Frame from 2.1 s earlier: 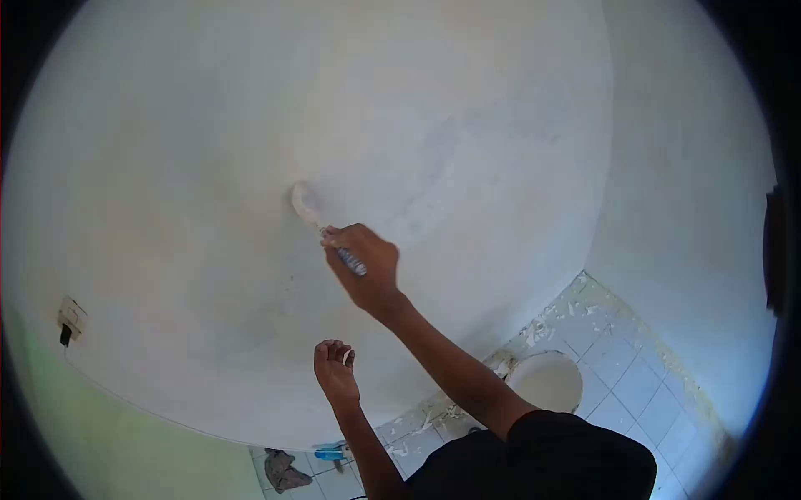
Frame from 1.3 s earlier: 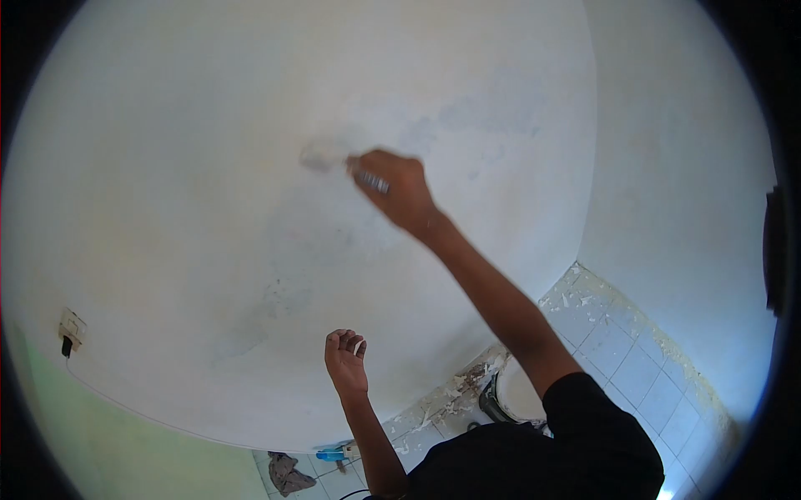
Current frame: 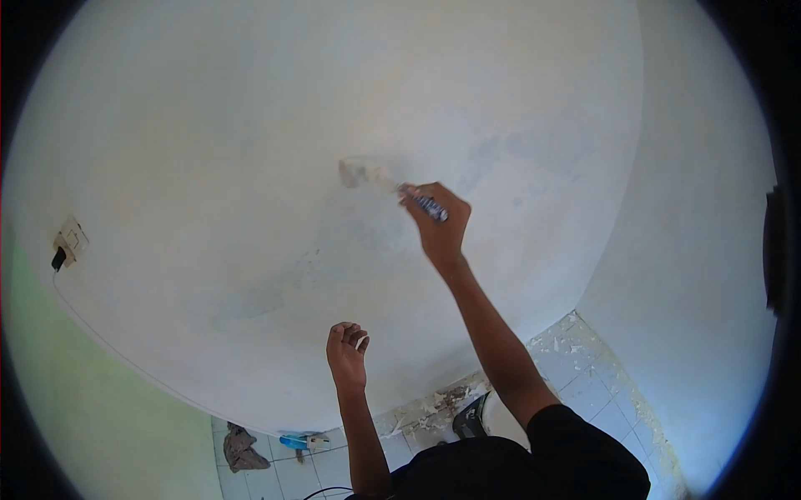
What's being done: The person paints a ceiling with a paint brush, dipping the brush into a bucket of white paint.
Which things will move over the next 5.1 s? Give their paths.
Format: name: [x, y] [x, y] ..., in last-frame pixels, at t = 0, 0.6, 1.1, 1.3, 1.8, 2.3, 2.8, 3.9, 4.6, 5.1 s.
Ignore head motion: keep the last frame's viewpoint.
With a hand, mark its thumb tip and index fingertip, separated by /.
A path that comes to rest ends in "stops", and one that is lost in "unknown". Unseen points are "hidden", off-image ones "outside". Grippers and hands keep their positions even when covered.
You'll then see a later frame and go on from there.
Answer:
paint brush with blue-and-white handle: [394, 187] [351, 241] [366, 218] [365, 213] [386, 212] [420, 209] [357, 243] [376, 239] [385, 300] [469, 312]
left hand: [339, 329]/[349, 329] [303, 338]/[313, 336] [303, 336]/[312, 335] [335, 320]/[344, 320] [352, 322]/[362, 322] [382, 326]/[390, 328] [363, 342]/[371, 342] [375, 332]/[381, 332] [396, 329]/[403, 328] [425, 330]/[431, 330]
right hand: [401, 204]/[409, 197] [362, 250]/[367, 251] [365, 234]/[369, 235] [370, 223]/[379, 222] [382, 227]/[390, 225] [430, 218]/[434, 220] [357, 264]/[360, 256] [381, 254]/[381, 247] [398, 307]/[402, 303] [490, 319]/[494, 318]

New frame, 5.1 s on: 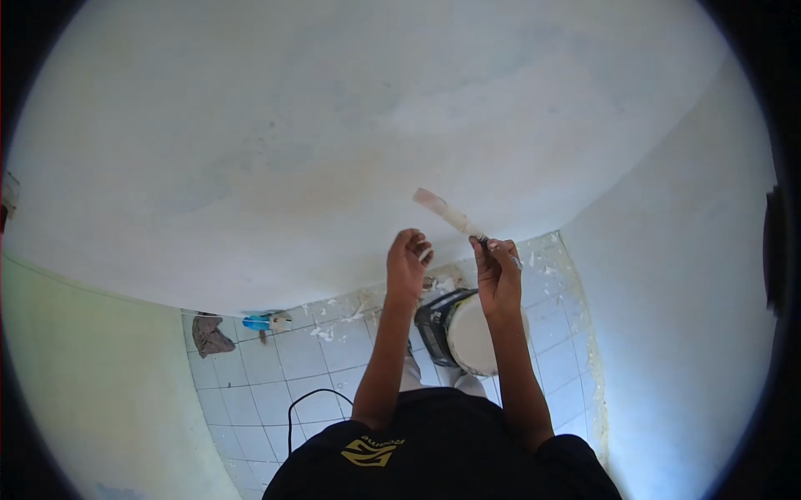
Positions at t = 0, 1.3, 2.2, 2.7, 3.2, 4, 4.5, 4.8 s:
paint brush with blue-and-white handle: [469, 229] [483, 338] [488, 335] [493, 339] [484, 346] stops
left hand: [406, 234]/[414, 234] [472, 372]/[458, 357] stops
right hand: [494, 245]/[498, 245] [486, 339]/[485, 338] [485, 330]/[491, 335] [501, 332]/[500, 335] [495, 339]/[492, 340] [484, 343]/[484, 341] [498, 338]/[497, 340] [494, 341]/[494, 343]

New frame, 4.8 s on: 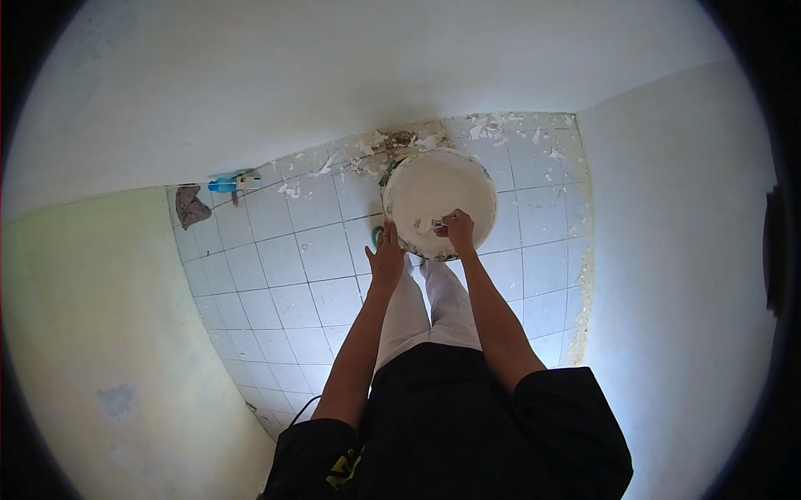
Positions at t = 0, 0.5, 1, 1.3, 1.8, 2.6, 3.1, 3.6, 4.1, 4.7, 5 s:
paint brush with blue-and-white handle: [433, 225] [427, 219] [436, 210] [436, 225] [450, 218] [425, 160] [171, 27] hidden [53, 102] hidden hidden
left hand: [405, 251]/[391, 222] [406, 250]/[392, 222] [406, 251]/[392, 222] [406, 251]/[392, 222] [407, 251]/[392, 223] [298, 195]/[306, 199] [158, 146]/[168, 149] [117, 142]/[125, 138] [114, 122]/[122, 117] [129, 112]/[138, 108] [125, 118]/[136, 112]
right hand: [445, 217]/[446, 219] [427, 215]/[427, 216] [442, 217]/[444, 210] [444, 226]/[440, 222] [459, 217]/[455, 213] [453, 169]/[451, 159] [181, 43]/[191, 23] unknown

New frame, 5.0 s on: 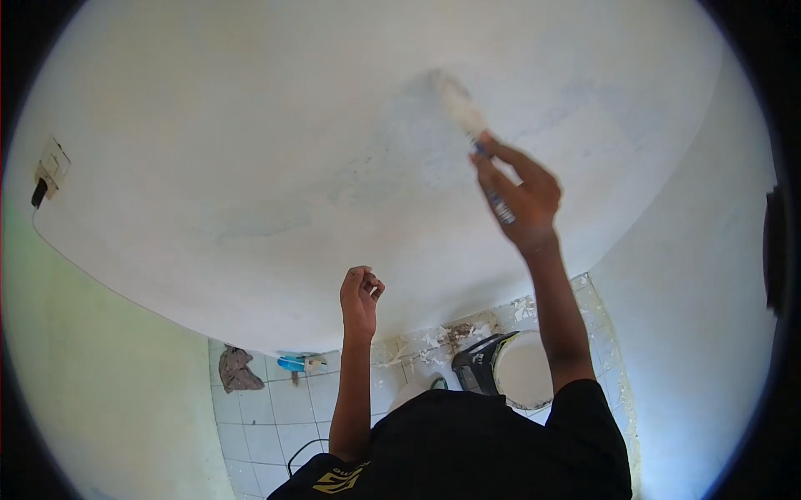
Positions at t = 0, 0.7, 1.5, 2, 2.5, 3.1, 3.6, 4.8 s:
paint brush with blue-and-white handle: [479, 144] [439, 137] [436, 144] [507, 97] [407, 205] [455, 170] [482, 174] [486, 152]
right hand: [476, 165]/[474, 157] [439, 167]/[434, 150] [436, 173]/[431, 159] [509, 109]/[509, 98] [413, 225]/[408, 214] [463, 189]/[461, 181] [478, 192]/[480, 182] [496, 168]/[494, 159]

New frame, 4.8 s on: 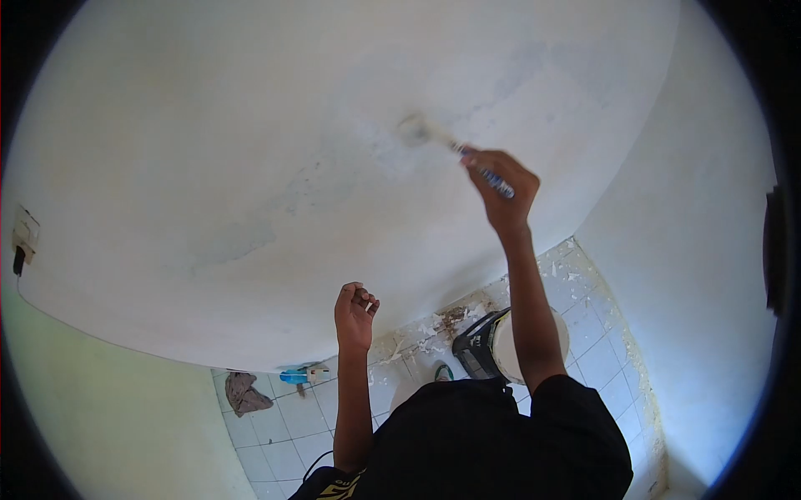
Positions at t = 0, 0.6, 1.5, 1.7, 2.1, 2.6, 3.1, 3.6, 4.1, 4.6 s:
paint brush with blue-and-white handle: [459, 150] [475, 165] [467, 187] [479, 160] [458, 146] [406, 174] [386, 212] [402, 201] [535, 120] [359, 280]
right hand: [472, 166]/[469, 158] [481, 167]/[481, 162] [476, 196]/[477, 189] [483, 179]/[486, 170] [468, 166]/[469, 157] [416, 192]/[415, 181] [390, 232]/[389, 224] [403, 220]/[405, 214] [539, 131]/[541, 127] [365, 295]/[360, 287]

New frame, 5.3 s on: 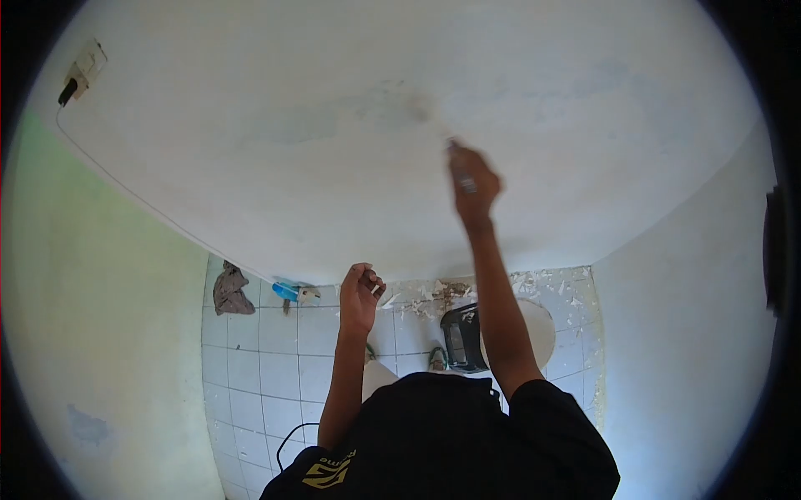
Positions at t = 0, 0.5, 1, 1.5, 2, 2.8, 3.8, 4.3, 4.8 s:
paint brush with blue-and-white handle: [449, 141] [403, 131] [383, 127] [351, 148] [323, 157] [495, 230] [517, 347] [506, 343] [517, 345]
left hand: [360, 269]/[367, 268] [297, 239]/[304, 239] [293, 230]/[300, 233] [295, 233]/[301, 235] [299, 227]/[306, 230] [433, 245]/[438, 251] [484, 348]/[489, 329] unknown
right hand: [452, 159]/[451, 152] [406, 146]/[405, 140] [386, 141]/[389, 139] [358, 161]/[356, 154] [324, 172]/[321, 170] [520, 247]/[518, 255] [520, 348]/[519, 347] [507, 344]/[507, 343] [513, 347]/[520, 346]

